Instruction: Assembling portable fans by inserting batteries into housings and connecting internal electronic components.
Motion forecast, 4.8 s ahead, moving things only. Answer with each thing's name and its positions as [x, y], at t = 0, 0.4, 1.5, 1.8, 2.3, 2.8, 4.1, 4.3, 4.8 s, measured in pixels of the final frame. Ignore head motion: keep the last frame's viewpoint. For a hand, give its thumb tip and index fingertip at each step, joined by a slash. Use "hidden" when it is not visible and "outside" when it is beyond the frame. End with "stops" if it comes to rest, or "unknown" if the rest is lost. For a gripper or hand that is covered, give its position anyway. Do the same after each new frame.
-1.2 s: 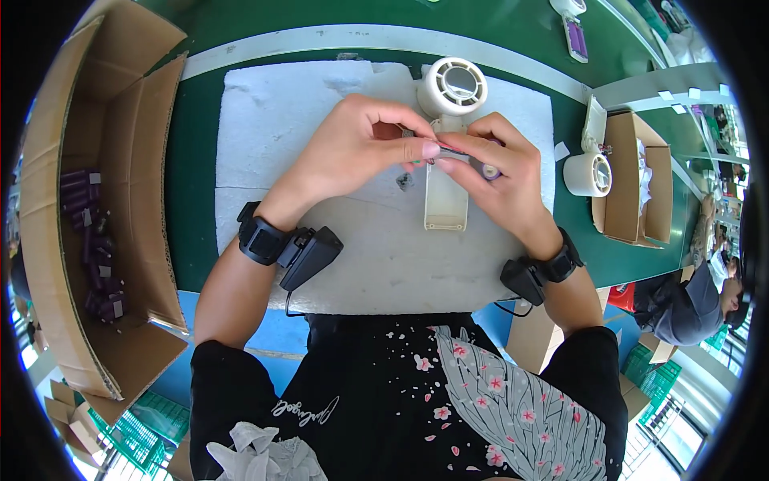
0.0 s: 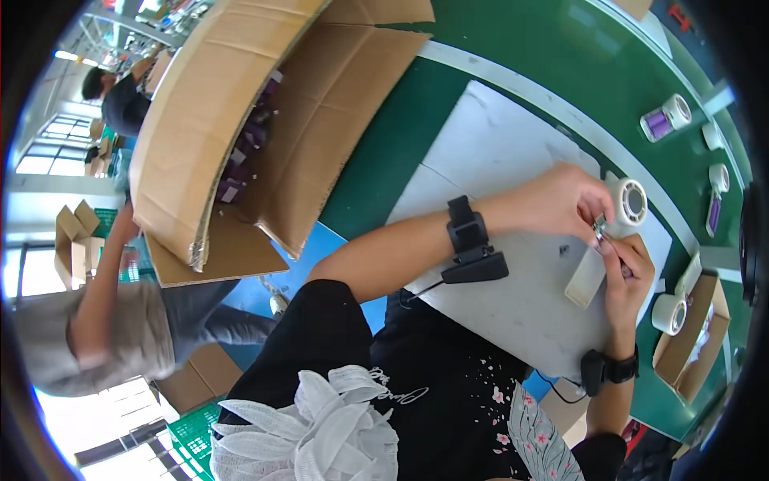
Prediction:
purple battery: [625, 269] [625, 264] [622, 249] stops
small green circuit board: [600, 225] [602, 217] [610, 224] stops
left hand: [588, 238]/[602, 219] [595, 240]/[607, 220] [593, 235]/[622, 217] [594, 234]/[613, 221] [593, 232]/[609, 221] stops
right hand: [602, 244]/[602, 237] [605, 241]/[606, 234] [608, 232]/[621, 217] stops

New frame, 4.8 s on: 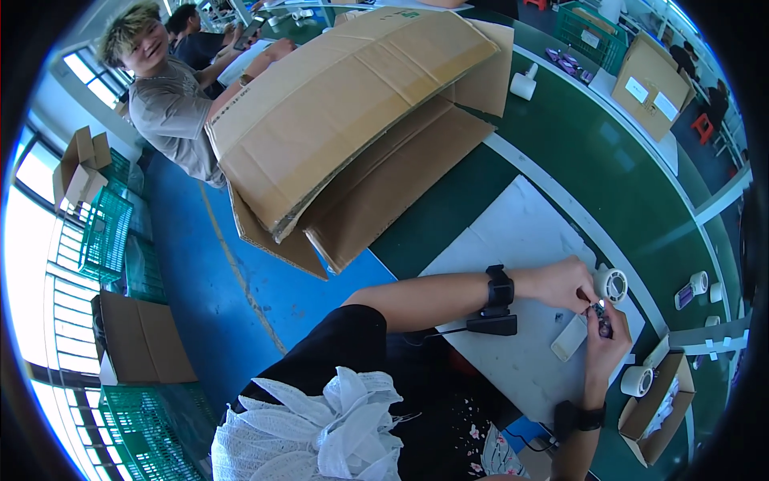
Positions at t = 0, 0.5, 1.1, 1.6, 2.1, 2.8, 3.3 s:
left hand: [580, 311]/[594, 305] [581, 312]/[593, 307] [581, 311]/[591, 307] [583, 316]/[594, 308] [591, 319]/[597, 308] [595, 324]/[598, 309] [592, 314]/[597, 301]

